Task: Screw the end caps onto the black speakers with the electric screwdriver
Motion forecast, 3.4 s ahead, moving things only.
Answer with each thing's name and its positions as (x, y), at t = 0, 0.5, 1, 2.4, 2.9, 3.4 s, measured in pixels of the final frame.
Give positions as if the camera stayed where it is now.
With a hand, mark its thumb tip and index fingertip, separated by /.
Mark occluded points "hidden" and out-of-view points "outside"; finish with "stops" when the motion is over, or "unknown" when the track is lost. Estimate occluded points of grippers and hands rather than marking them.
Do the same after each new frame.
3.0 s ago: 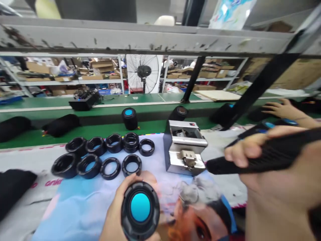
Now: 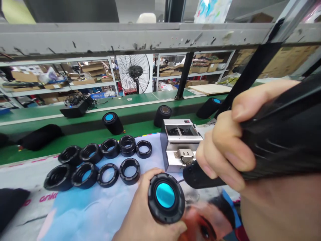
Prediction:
black electric screwdriver: hidden (274, 119) (279, 109) hidden (156, 116) (248, 103)
left hand: (180, 225)/(162, 173) (181, 224)/(167, 178) (181, 221)/(162, 171) (188, 227)/(168, 176) (190, 225)/(167, 170) (183, 225)/(159, 171)

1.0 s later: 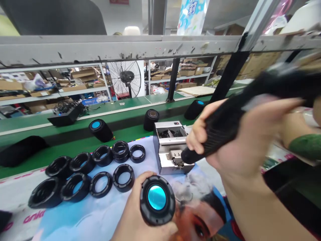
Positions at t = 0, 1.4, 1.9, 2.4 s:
black electric screwdriver: (236, 114) hidden (131, 127) (209, 111)
left hand: (172, 224)/(154, 175) (179, 229)/(160, 180) (180, 226)/(158, 173) (175, 227)/(152, 175)

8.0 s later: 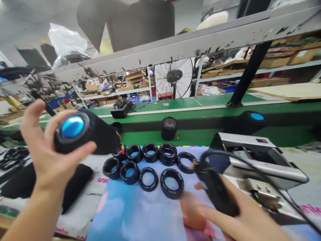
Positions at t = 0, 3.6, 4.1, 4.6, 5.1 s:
black electric screwdriver: (217, 189) hidden hidden hidden outside
black speaker with blue end: (88, 134) (96, 133) stops
black speaker with blue end: hidden (138, 232) (134, 235) (181, 237) outside
black ring end cap: hidden (137, 234) (134, 236) (181, 238) outside
left hand: (102, 142)/(40, 96) outside/(137, 201) outside/(135, 199) outside/(171, 198) outside/(211, 199)

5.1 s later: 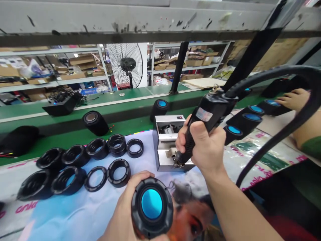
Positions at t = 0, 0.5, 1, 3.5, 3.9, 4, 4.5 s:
black electric screwdriver: (202, 124) (210, 125) hidden hidden hidden hidden (214, 129)
black speaker with blue end: (152, 207) (152, 208) (153, 205) hidden (139, 210) (150, 206) (151, 206)
black ring end cap: (152, 208) (152, 208) (153, 205) hidden (138, 210) (150, 206) (151, 206)
left hand: (159, 238)/(144, 177) outside/(146, 176) outside/(154, 179) unknown

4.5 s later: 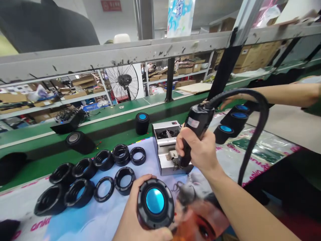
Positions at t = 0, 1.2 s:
left hand: (173, 233)/(152, 178) outside/(159, 182)

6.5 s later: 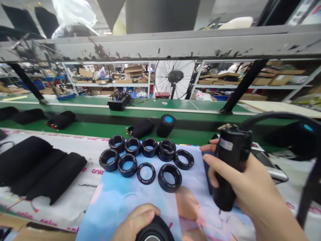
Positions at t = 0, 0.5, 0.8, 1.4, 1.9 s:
black electric screwdriver: (230, 167) (192, 131) (135, 129) (137, 127) (141, 142)
right hand: (203, 151)/(210, 146) (167, 129)/(174, 124) (135, 141)/(135, 129) (136, 135)/(140, 128) (144, 148)/(146, 141)

